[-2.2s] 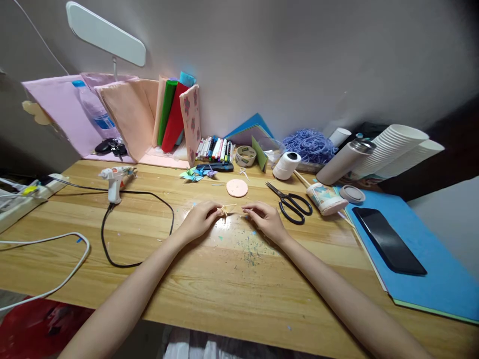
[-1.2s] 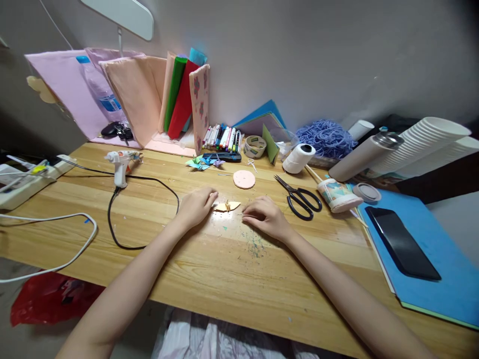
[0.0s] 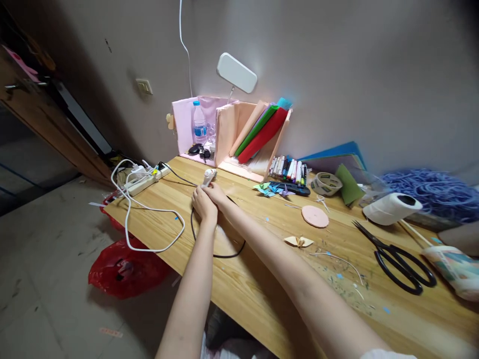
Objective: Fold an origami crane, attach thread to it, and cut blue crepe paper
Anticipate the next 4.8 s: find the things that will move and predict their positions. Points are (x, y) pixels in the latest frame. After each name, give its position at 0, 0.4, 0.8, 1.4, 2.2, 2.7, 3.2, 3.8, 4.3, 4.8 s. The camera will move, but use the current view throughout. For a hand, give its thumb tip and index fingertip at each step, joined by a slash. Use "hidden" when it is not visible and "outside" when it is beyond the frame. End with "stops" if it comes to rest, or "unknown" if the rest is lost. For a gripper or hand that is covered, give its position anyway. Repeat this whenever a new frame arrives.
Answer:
white hot glue gun: (209, 179) (219, 175) (379, 198) (372, 254) (371, 260) (365, 260) (362, 259) (391, 244) (242, 185) (218, 180)
left hand: (203, 190)/(203, 187) (218, 196)/(212, 183) (303, 234)/(305, 231) (300, 236)/(295, 234) (296, 234)/(295, 239) (297, 234)/(296, 239) (297, 234)/(296, 239) (287, 222)/(286, 227) (238, 203)/(236, 199) (214, 191)/(216, 192)
right hand: (200, 186)/(200, 186) (213, 185)/(211, 185) (363, 214)/(357, 227) (366, 266)/(367, 283) (372, 275)/(360, 281) (362, 274)/(372, 298) (360, 272)/(372, 297) (415, 261)/(360, 243) (236, 192)/(241, 183) (214, 185)/(217, 183)

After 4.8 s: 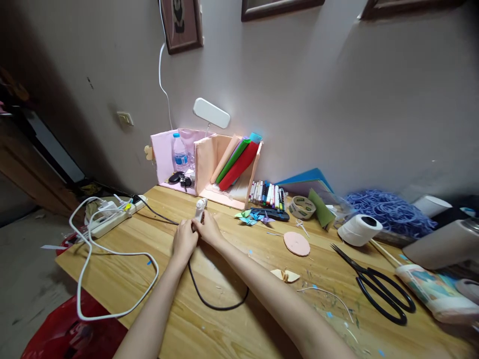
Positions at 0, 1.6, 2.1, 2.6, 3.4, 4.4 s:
left hand: (194, 225)/(197, 226) (219, 210)/(207, 199) (289, 203)/(286, 200) (309, 195)/(307, 196) (304, 204)/(300, 205) (243, 252)/(239, 254)
right hand: (194, 218)/(198, 215) (344, 319)/(326, 315) (374, 211)/(354, 212) (345, 189)/(343, 192) unknown

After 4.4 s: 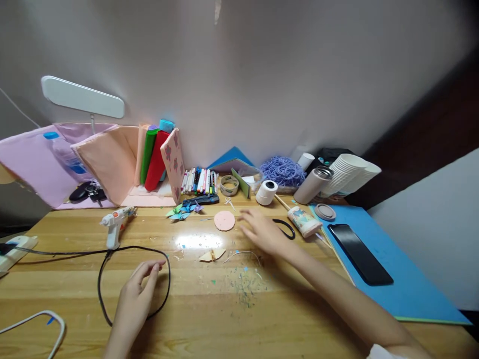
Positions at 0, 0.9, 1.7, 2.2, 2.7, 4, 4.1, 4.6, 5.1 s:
blue crepe paper roll: (166, 126) (166, 126) (166, 126) (166, 126) (166, 126) (221, 227) (231, 245) (267, 264) (249, 268)
left hand: (161, 265)/(164, 264) (207, 250)/(206, 249) (144, 197)/(149, 190) (139, 155)/(141, 150) unknown
right hand: (243, 225)/(239, 221) (258, 278)/(251, 280) unknown

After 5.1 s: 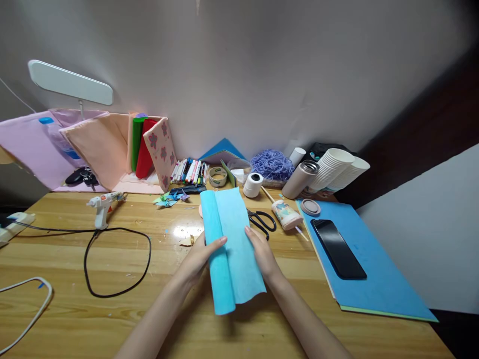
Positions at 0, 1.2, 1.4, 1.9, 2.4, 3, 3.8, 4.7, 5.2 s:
blue crepe paper roll: (218, 251) (192, 205) (182, 183) (180, 171) (187, 172) (185, 171) (190, 171) (200, 177) (209, 180)
black scissors: (261, 221) (259, 220) (264, 232) (236, 258) (240, 249) (238, 250) (234, 244) (233, 243) (238, 235)
left hand: (227, 237)/(226, 227) (198, 208)/(205, 202) (192, 188)/(194, 180) (194, 177)/(191, 168) (199, 181)/(197, 174) (199, 181)/(196, 169) (203, 185)/(201, 174) (216, 188)/(208, 177) (224, 193)/(217, 179)
right hand: (245, 226)/(237, 234) (259, 228)/(262, 222) (254, 238)/(254, 235) (232, 247)/(218, 266) (241, 234)/(220, 253) (234, 247)/(224, 256) (234, 237)/(218, 246) (225, 233)/(216, 244) (233, 225)/(221, 240)

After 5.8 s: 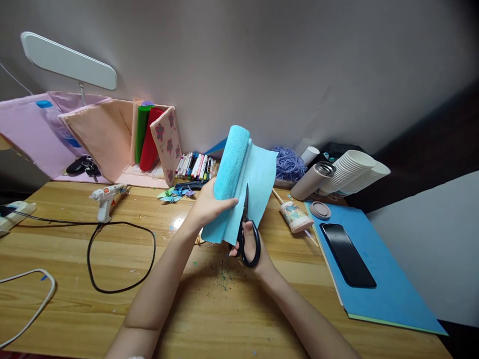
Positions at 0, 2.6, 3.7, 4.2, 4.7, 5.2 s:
blue crepe paper roll: (228, 183) (242, 204) (174, 164) (137, 127) (157, 122) (161, 117)
black scissors: (247, 229) (277, 215) (259, 216) (174, 175) (167, 171) (168, 178)
blue crepe paper strip: hidden (289, 184) (238, 226) stops
left hand: (239, 199)/(231, 180) (249, 224)/(248, 204) (178, 168)/(184, 162) (141, 149)/(134, 136) (158, 140)/(157, 139) (159, 139)/(157, 144)
right hand: (248, 220)/(233, 236) (287, 203)/(259, 216) (254, 208)/(246, 218) (169, 170)/(165, 181) (161, 162)/(160, 174) (162, 169)/(163, 183)

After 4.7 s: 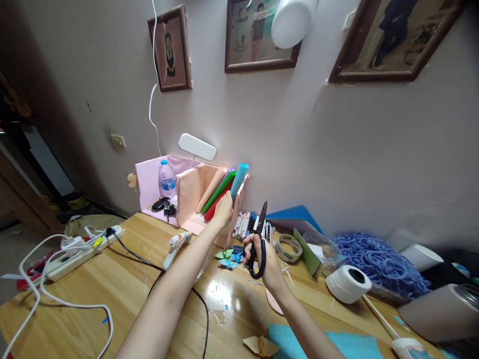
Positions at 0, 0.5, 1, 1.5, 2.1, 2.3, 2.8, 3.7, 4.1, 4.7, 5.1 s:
blue crepe paper roll: (238, 183) (240, 179) (249, 173) stops
black scissors: (258, 242) (257, 249) (270, 270) outside outside outside outside outside outside outside outside
blue crepe paper strip: (329, 345) (329, 345) (329, 345) (329, 345) (343, 319) outside outside outside outside outside (317, 330)
left hand: (236, 199)/(234, 197) (234, 196)/(230, 200) (230, 199)/(226, 201) (313, 334)/(308, 327) (352, 326)/(351, 337) outside outside outside outside outside (349, 303)/(343, 311)
right hand: (257, 234)/(246, 241) (256, 239)/(246, 250) (266, 255)/(256, 264) outside outside outside outside outside outside outside outside

